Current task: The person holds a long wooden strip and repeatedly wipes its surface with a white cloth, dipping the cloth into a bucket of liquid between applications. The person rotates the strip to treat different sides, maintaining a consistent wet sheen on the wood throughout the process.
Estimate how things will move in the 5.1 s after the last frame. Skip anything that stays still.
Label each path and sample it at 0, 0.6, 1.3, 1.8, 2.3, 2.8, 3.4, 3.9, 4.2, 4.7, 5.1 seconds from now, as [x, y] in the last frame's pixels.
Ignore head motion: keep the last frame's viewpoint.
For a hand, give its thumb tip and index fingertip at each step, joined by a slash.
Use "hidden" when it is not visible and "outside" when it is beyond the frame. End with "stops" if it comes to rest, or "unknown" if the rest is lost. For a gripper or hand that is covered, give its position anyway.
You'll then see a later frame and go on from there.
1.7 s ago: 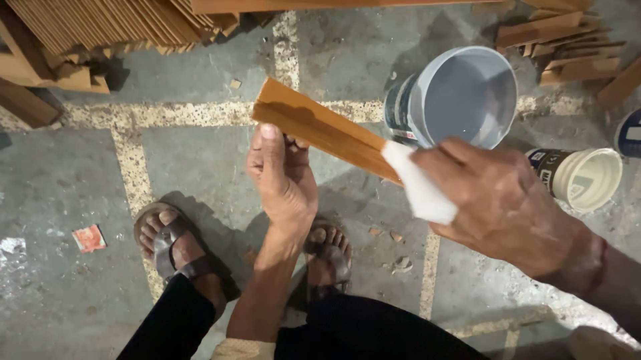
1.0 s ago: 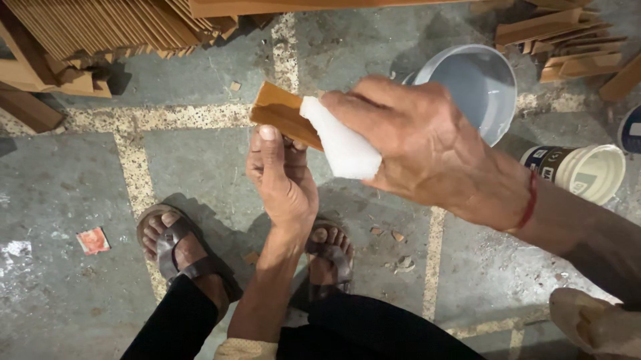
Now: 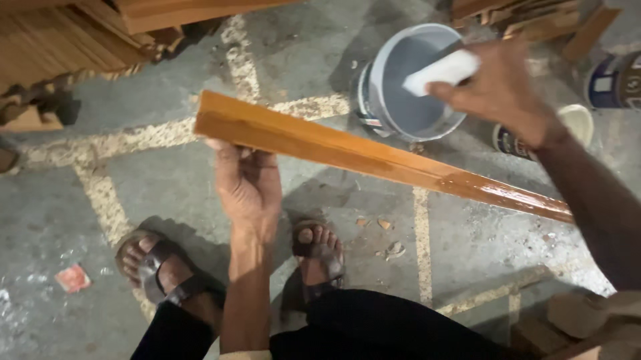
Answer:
long brown angled strip: [371, 160] [381, 167] [317, 152] [290, 143] [348, 164] [281, 139] [287, 139] [312, 148] [344, 167] [344, 167] [325, 153]
white foam wiping pad: [441, 72] [473, 99] [373, 146] [339, 128] [174, 78] [337, 130] [360, 131] [422, 174] [475, 56] [481, 56] [459, 92]
left hand: [218, 146]/[231, 134] [210, 146]/[236, 139] [200, 152]/[225, 139] [214, 144]/[234, 127] [222, 143]/[238, 118] [217, 143]/[234, 127] [206, 146]/[220, 126] [155, 133]/[177, 109] [135, 138]/[138, 111] [139, 145]/[167, 137] [159, 141]/[170, 128]
right hand: [432, 98]/[440, 73] [471, 106]/[468, 101] [371, 165]/[368, 139] [335, 147]/[332, 113] [186, 130]/[197, 54] [340, 154]/[331, 115] [352, 173]/[336, 146] [424, 179]/[421, 170] [461, 83]/[475, 50] [482, 50]/[479, 45] [453, 104]/[461, 108]

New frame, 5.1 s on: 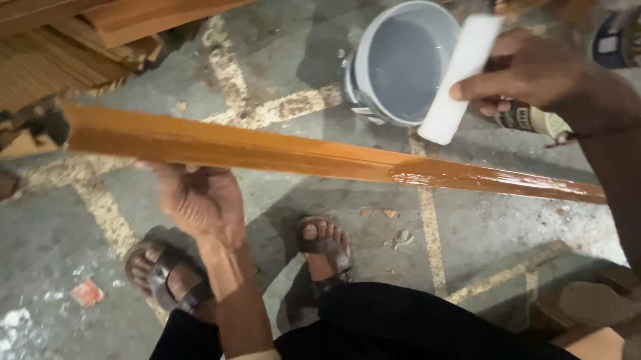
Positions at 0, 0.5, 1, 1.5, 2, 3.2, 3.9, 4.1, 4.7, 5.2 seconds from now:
long brown angled strip: [320, 158] [280, 154] [235, 147] [247, 149] [264, 149] [270, 157] [311, 159] [318, 159] [289, 154] [316, 158]
white foam wiping pad: [461, 78] [392, 191] [317, 180] [365, 175] [384, 165] [396, 180] [444, 189] [455, 189] [350, 159] [442, 181]
left hand: [146, 164]/[157, 149] [132, 161]/[157, 151] [137, 158]/[165, 150] [141, 157]/[166, 150] [136, 163]/[158, 148] [147, 161]/[153, 128] [148, 144]/[148, 122] [152, 149]/[149, 122] [143, 149]/[135, 119] [151, 149]/[148, 124]
right hand: [455, 92]/[464, 95] [384, 194]/[382, 167] [312, 185]/[302, 152] [363, 187]/[356, 166] [371, 183]/[357, 150] [387, 184]/[377, 165] [447, 197]/[437, 184] [449, 193]/[447, 175] [347, 172]/[339, 138] [444, 189]/[435, 169]

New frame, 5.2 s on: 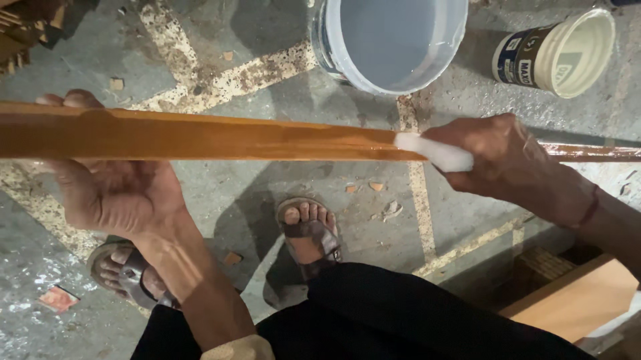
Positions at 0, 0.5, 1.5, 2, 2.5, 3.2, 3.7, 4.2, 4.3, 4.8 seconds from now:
long brown angled strip: [285, 141] [299, 147] [290, 152] [282, 149] [288, 146] [213, 147] [183, 149] [236, 147] [248, 145] [280, 144]
white foam wiping pad: [436, 152] [401, 159] [475, 147] [398, 8] [437, 28] [332, 155] [313, 141] [403, 140] [416, 138] [490, 144]
left hand: [68, 160]/[58, 126] [71, 169]/[57, 132] [82, 184]/[33, 119] [65, 171]/[34, 141] [69, 171]/[48, 134] [57, 179]/[54, 144] [48, 183]/[50, 141] [94, 180]/[60, 147] [96, 177]/[63, 148] [94, 170]/[57, 132]
right hand: [439, 162]/[427, 139] [406, 187]/[388, 142] [484, 158]/[477, 143] [399, 33]/outside [479, 28]/[468, 17] [327, 175]/[321, 143] [316, 145]/[301, 120] [407, 144]/[406, 133] [421, 150]/[423, 134] [487, 166]/[484, 140]

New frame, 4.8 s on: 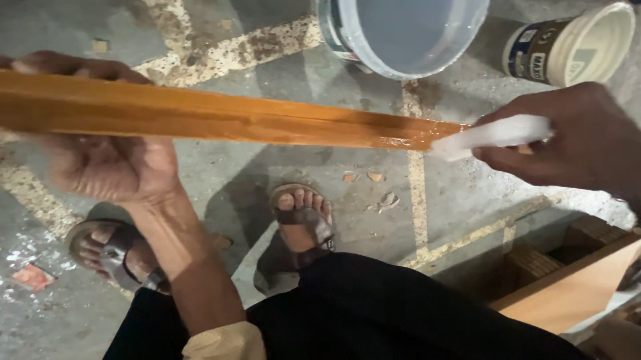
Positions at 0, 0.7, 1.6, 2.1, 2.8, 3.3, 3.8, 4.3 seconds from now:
long brown angled strip: [275, 121] [294, 122] [263, 127] [219, 118] [165, 132] [250, 134] [103, 111] [174, 108]
white foam wiping pad: [491, 134] [499, 128] [436, 120] [382, 114] [123, 76] outside [152, 82] [342, 105]
left hand: [67, 136]/[23, 89] [52, 128]/[66, 99] [59, 149]/[5, 93] [41, 143]/[13, 88] outside/[13, 85] [27, 134]/[49, 82] [33, 140]/[32, 76] [16, 139]/[26, 69]
right hand: [486, 156]/[485, 130] [490, 146]/[493, 121] [431, 147]/[426, 117] [371, 143]/[368, 112] [126, 112]/[104, 58] outside [168, 115]/[144, 67] [335, 134]/[324, 107]

